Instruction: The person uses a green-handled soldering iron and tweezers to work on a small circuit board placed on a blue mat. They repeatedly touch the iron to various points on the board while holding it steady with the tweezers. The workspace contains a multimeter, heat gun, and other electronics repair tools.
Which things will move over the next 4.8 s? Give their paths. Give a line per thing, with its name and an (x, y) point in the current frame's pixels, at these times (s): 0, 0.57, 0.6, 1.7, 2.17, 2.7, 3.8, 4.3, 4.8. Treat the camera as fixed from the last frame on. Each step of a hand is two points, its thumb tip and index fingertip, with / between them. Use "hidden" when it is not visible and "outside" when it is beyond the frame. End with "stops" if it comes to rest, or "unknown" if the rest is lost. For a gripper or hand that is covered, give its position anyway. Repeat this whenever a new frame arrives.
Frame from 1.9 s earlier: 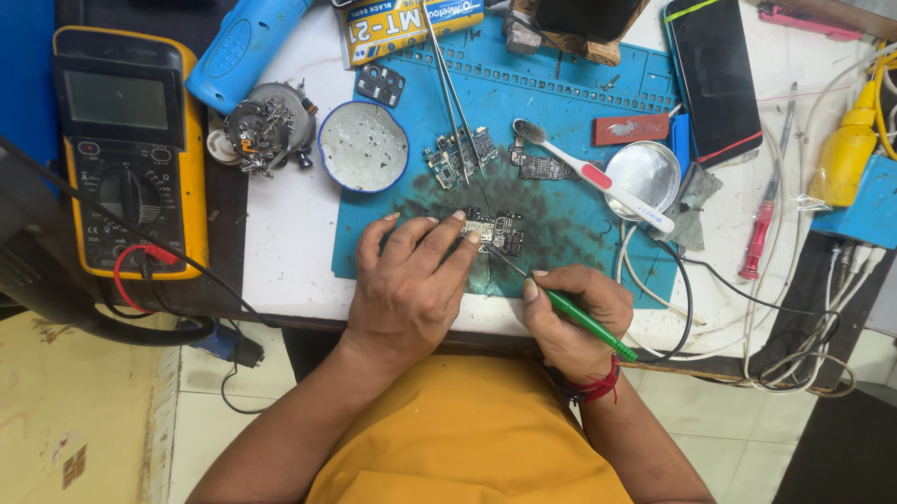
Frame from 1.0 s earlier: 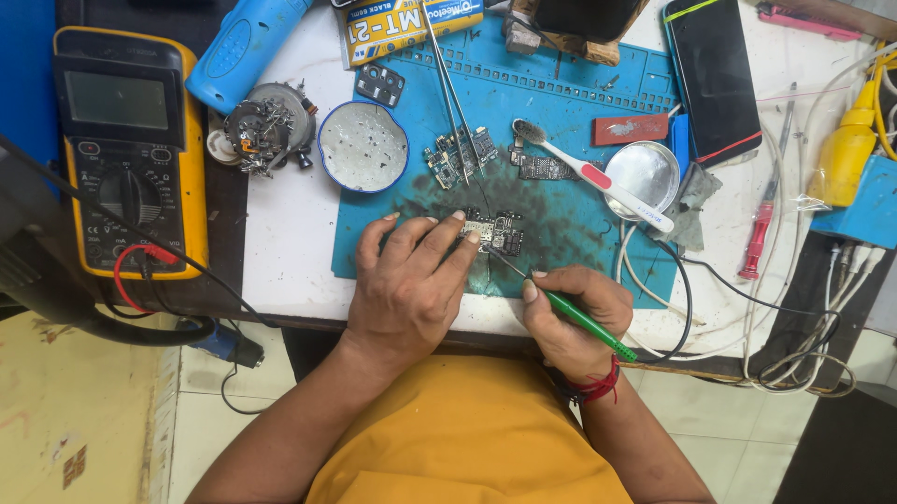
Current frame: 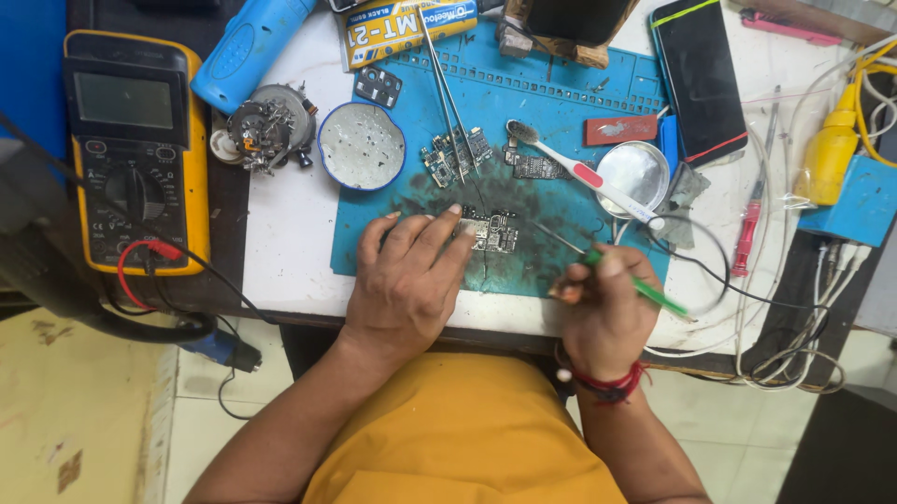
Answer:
green-handled soldering iron: (617, 272) (640, 267) (640, 268) (580, 318) (562, 317) (558, 318) (605, 320) (597, 280) (597, 271)
right hand: (615, 262)/(602, 257) (684, 254)/(653, 276) (684, 254)/(654, 276) (556, 292)/(552, 280) (531, 292)/(543, 288) (525, 294)/(534, 288) (569, 288)/(583, 283) (563, 263)/(566, 258) (563, 254)/(564, 249)

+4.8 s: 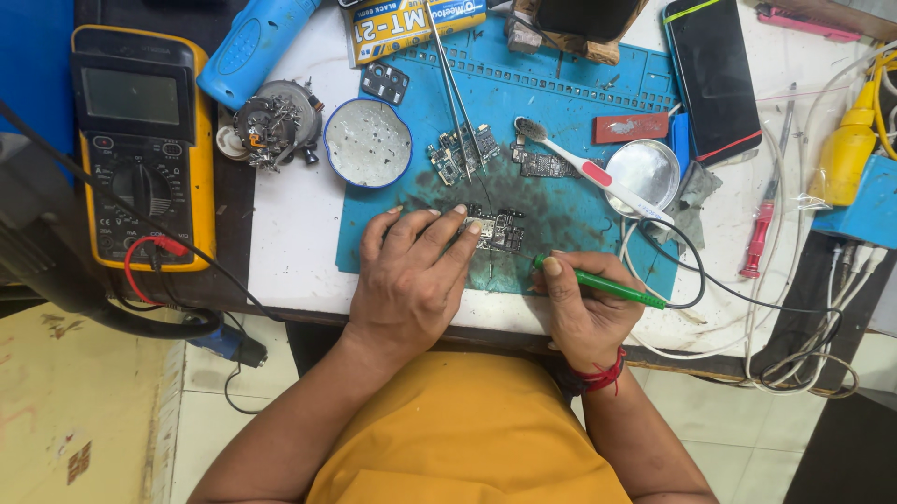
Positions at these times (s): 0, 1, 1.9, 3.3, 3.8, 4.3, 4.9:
green-handled soldering iron: (589, 279) (585, 274) (585, 274) (652, 288) (679, 311) (629, 317) (596, 292)
small circuit board with silver shield: (492, 231) (489, 226) (489, 226) (501, 235) (523, 252) (504, 276) (490, 252)
left hand: (463, 259)/(472, 224) (461, 252)/(470, 219) (460, 254)/(469, 219) (506, 265)/(483, 213) (549, 278)/(516, 212) (502, 313)/(495, 231) (488, 289)/(482, 213)
right hand: (555, 262)/(556, 257) (552, 256)/(553, 253) (552, 257)/(553, 254) (639, 273)/(639, 263) (673, 301)/(672, 280) (607, 296)/(601, 293) (568, 274)/(567, 279)

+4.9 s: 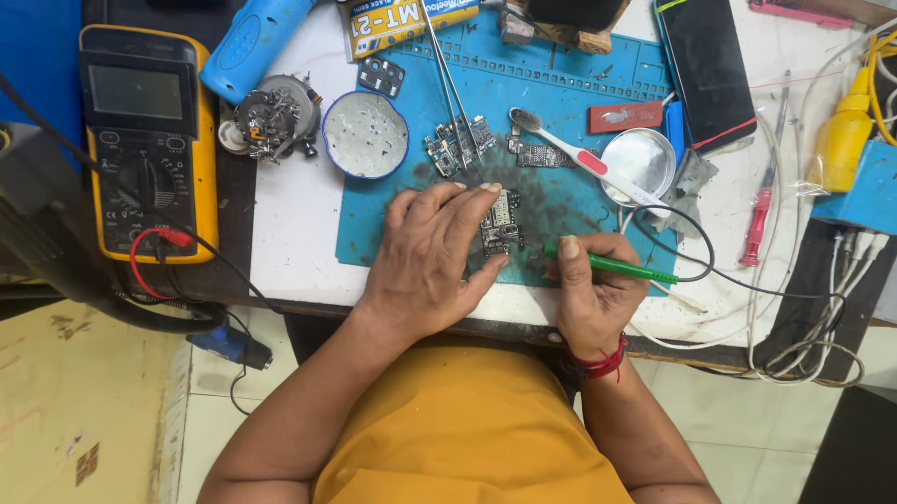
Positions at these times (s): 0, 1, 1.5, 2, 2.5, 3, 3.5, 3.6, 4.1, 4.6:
green-handled soldering iron: (597, 260) (642, 1) (689, 3) (664, 0) (672, 3) outside outside (682, 17) (585, 296) (547, 297)
small circuit board with silver shield: (500, 224) (486, 242) (488, 233) (480, 228) (474, 229) (465, 234) (461, 234) (459, 232) (454, 223) (447, 219)
left hand: (500, 259)/(493, 187) (484, 283)/(475, 213) (487, 273)/(476, 202) (479, 269)/(470, 199) (472, 270)/(461, 199) (463, 271)/(451, 201) (457, 273)/(445, 202) (455, 273)/(442, 202) (448, 262)/(437, 189) (438, 259)/(431, 183)
right hand: (571, 245)/(571, 250) outside (586, 39)/outside (560, 28)/outside (569, 25)/outside outside outside outside (561, 263)/(561, 243) (514, 273)/(526, 268)

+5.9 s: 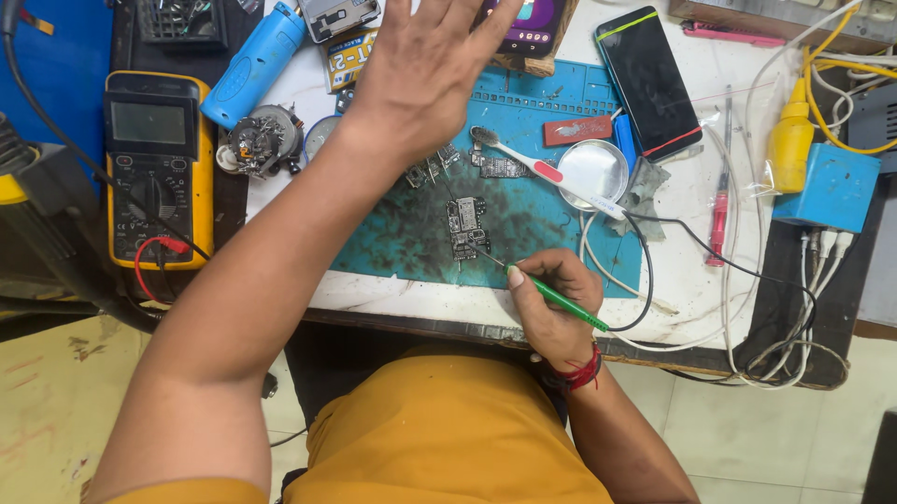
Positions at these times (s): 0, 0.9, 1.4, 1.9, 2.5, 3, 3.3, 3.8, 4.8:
green-handled soldering iron: (551, 293) (545, 284) (539, 280) (536, 278) (540, 276) (555, 275) hidden hidden (590, 283)
small circuit board with silver shield: (467, 227) (455, 219) (454, 216) (454, 215) (456, 212) (458, 209) (456, 218) stops
left hand: (449, 61)/outside (445, 253)/(432, 179) (443, 250)/(432, 177) (444, 250)/(434, 179) (445, 251)/(436, 178) (445, 251)/(435, 183) (358, 349)/(321, 315) (325, 436)/(311, 412) (466, 335)/(465, 335)
right hand: (517, 271)/(523, 270) (514, 265)/(523, 256) (507, 260)/(517, 257) (506, 260)/(515, 257) (510, 259)/(519, 255) (531, 257)/(534, 250) (809, 432)/(845, 408) (884, 463)/outside (551, 302)/(599, 251)

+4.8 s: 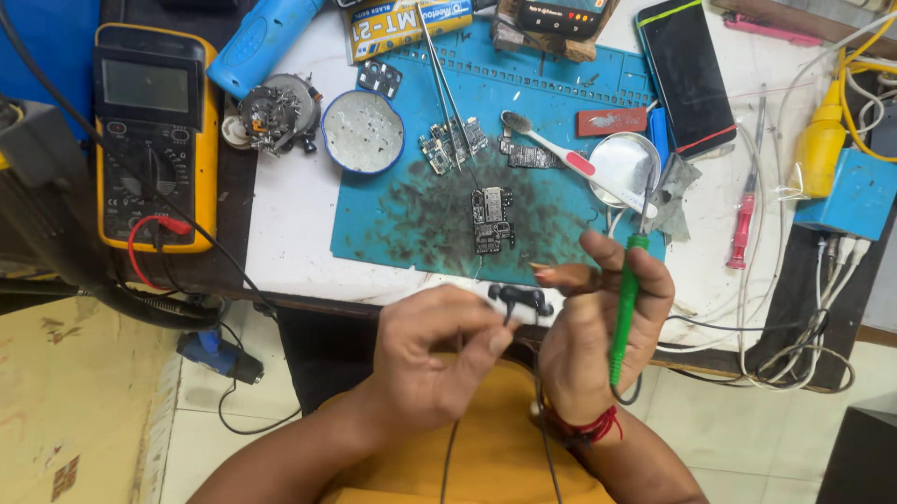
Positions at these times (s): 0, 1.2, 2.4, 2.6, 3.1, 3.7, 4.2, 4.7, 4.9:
green-handled soldering iron: (628, 287) (569, 278) (579, 288) (583, 288) (583, 281) (579, 283) stops
small circuit board with silver shield: (492, 220) (485, 201) (494, 222) (501, 224) (512, 211) (504, 213) (503, 218) (499, 221) (499, 224)
left hand: (501, 336)/(498, 336) (481, 242)/(475, 169) (486, 258)/(482, 184) (492, 260)/(488, 187) (500, 251)/(495, 181) (494, 251)/(487, 181) (492, 255)/(485, 186) (489, 257)/(483, 191) (489, 259)/(483, 194)
right hand: (587, 305)/(637, 254) (535, 255)/(546, 252) (541, 260)/(548, 257) (545, 261)/(552, 258) (545, 256)/(553, 253) (540, 256)/(549, 253) (538, 259)/(547, 256) stops

